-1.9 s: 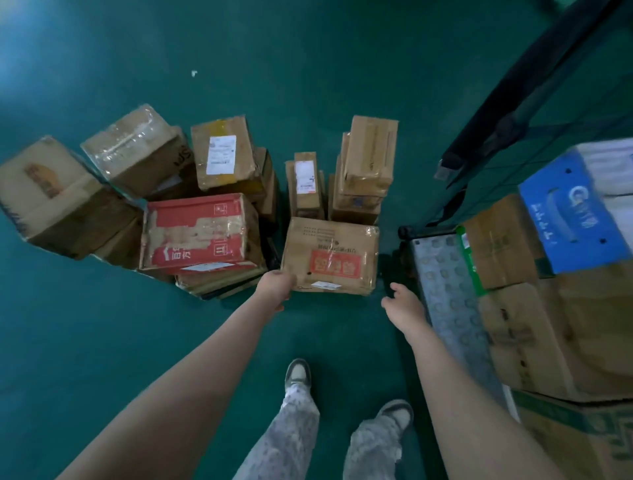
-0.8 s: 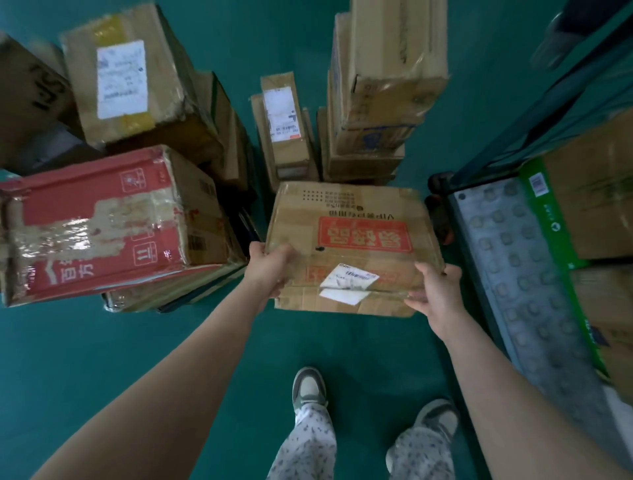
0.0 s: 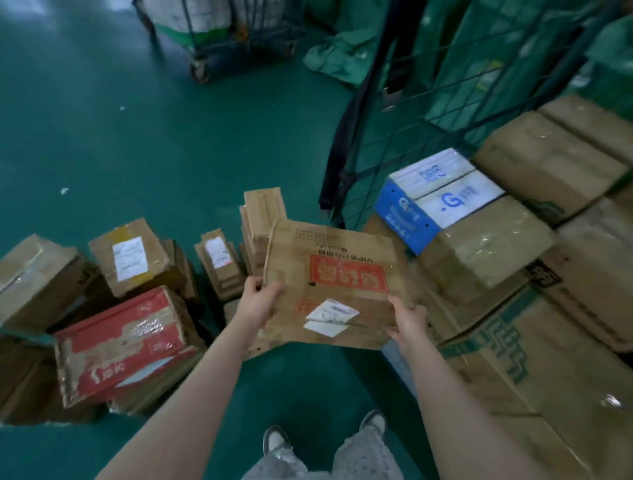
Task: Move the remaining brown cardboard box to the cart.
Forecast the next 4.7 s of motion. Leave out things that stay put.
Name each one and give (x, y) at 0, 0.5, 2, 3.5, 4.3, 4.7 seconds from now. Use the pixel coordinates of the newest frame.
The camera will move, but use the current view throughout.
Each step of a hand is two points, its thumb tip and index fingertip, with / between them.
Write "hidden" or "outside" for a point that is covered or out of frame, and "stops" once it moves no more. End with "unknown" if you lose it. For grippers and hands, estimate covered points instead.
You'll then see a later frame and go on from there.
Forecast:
brown cardboard box with red stamp print: (334, 285) (447, 348) (527, 316) (545, 347) (527, 327) (530, 321)
left hand: (281, 278)/(271, 278) (414, 328)/(398, 323) (554, 318)/(535, 322) (533, 322)/(510, 317) (525, 306)/(494, 300) (533, 305)/(501, 299)
right hand: (387, 295)/(407, 300) (528, 373)/(534, 390) (620, 312)/outside outside (627, 355)/(628, 359) outside/(632, 345)

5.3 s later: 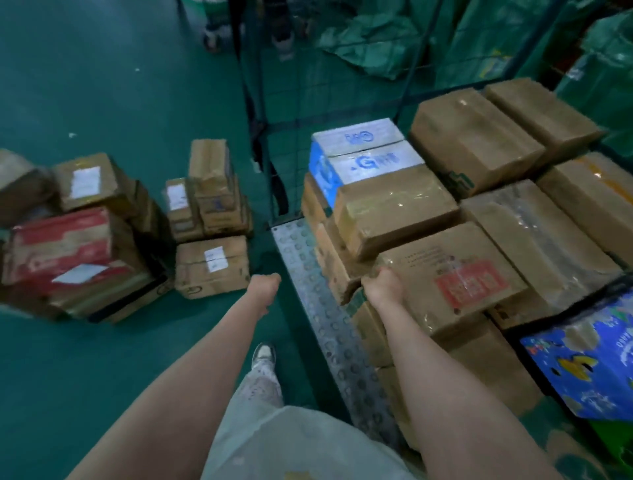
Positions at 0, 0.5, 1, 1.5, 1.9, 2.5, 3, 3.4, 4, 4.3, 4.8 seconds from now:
brown SF cardboard box with white shipping label: (212, 266) (212, 266) (212, 266) (212, 266) (215, 259) (211, 258) (189, 232) (202, 225) (313, 249) (402, 294) (542, 407)
left hand: (278, 278)/(279, 286) (177, 258)/(184, 259) (148, 236)/(152, 240) (175, 265)/(177, 267) (186, 281)/(181, 287) (170, 258)/(166, 261) (127, 230)/(127, 234) (129, 217)/(128, 219) (220, 223)/(215, 225) (313, 242)/(309, 244) (460, 305)/(452, 294)
right hand: (368, 276)/(374, 270) (254, 248)/(264, 241) (206, 235)/(214, 233) (229, 265)/(233, 262) (240, 272)/(251, 272) (245, 254)/(254, 253) (235, 228)/(247, 230) (257, 229)/(269, 232) (390, 290)/(411, 289) (503, 371)/(520, 377) outside

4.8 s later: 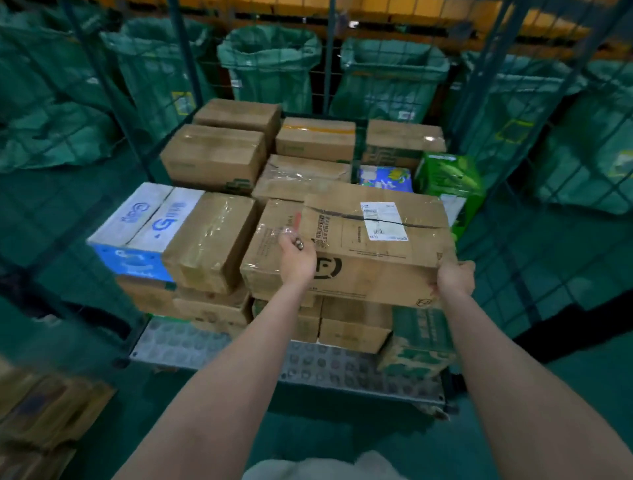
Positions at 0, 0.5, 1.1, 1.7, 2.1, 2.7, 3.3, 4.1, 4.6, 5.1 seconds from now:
brown SF cardboard box with white shipping label: (376, 243) (409, 260) (384, 259) (375, 255) (363, 255) stops
left hand: (304, 237)/(297, 237) (360, 242)/(345, 241) (377, 245)/(358, 242) (370, 240)/(344, 245) (351, 243)/(329, 244) (329, 249)/(318, 247) (148, 362)/(143, 354) outside outside unknown
right hand: (447, 257)/(452, 266) (470, 281)/(479, 292) (388, 295)/(394, 313) (399, 276)/(408, 288) (385, 279)/(394, 284) (368, 260)/(371, 249) (196, 334)/(193, 335) outside outside outside

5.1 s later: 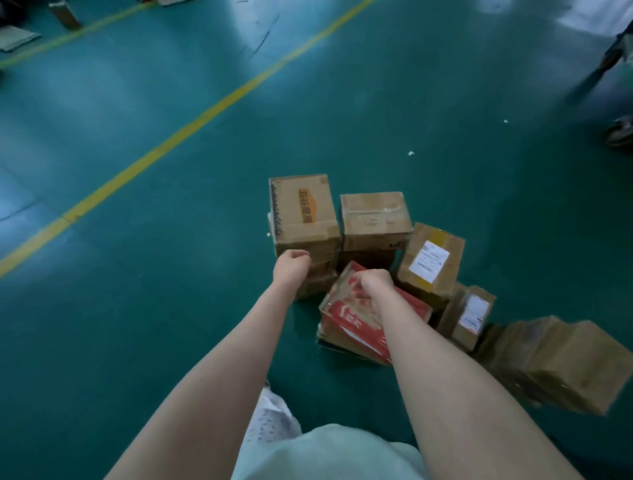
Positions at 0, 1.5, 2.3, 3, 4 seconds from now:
brown cardboard box with orange logo: (305, 216) (309, 229) (314, 204) (309, 308) outside
left hand: (304, 261)/(309, 254) (290, 171)/(296, 166) (291, 144)/(294, 144) (306, 226)/(320, 225) outside
right hand: (355, 278)/(354, 283) (308, 229)/(306, 244) (297, 208)/(302, 233) (248, 348)/(260, 374) outside

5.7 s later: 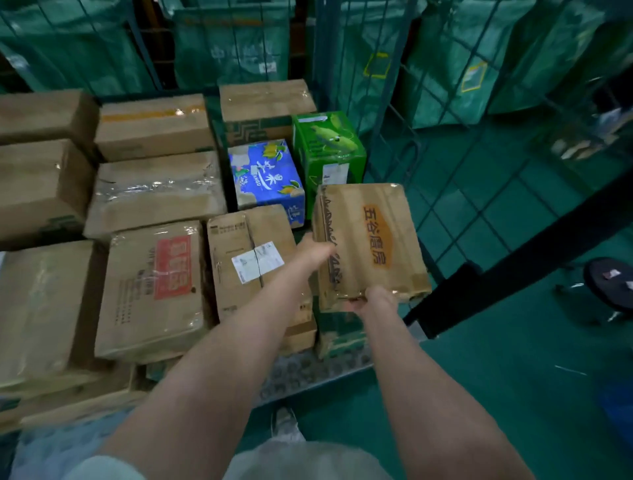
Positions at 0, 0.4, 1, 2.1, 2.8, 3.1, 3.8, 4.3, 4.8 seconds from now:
brown cardboard box with orange logo: (368, 243) (339, 241) (328, 231) stops
left hand: (334, 247)/(313, 234) (325, 246)/(319, 247) (311, 235)/(303, 235) (182, 322)/(186, 313) outside outside outside outside outside

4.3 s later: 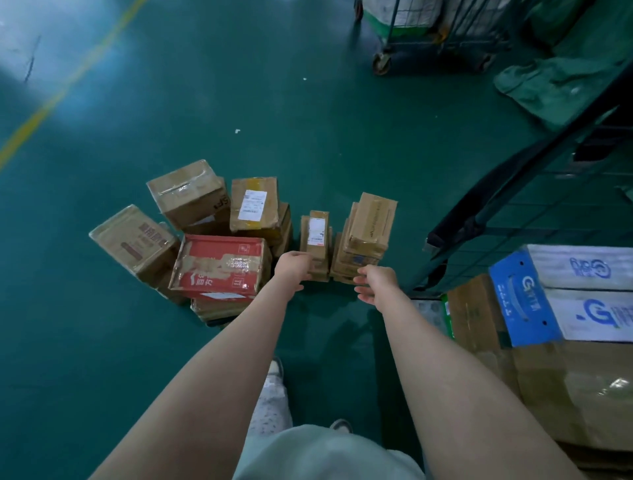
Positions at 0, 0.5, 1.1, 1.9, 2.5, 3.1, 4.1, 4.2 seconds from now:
small brown cardboard box with a line of dark text: (372, 224) (372, 224) (373, 222) (375, 216) (416, 290) outside outside outside
left hand: (308, 258)/(310, 255) (312, 207)/(317, 210) (354, 223)/(345, 222) (361, 207)/(361, 195) (403, 273)/(408, 253) outside/(563, 448) outside outside
right hand: (362, 273)/(357, 273) (373, 235)/(370, 234) (389, 234)/(390, 243) (375, 227)/(374, 236) (425, 310)/(420, 316) outside outside outside

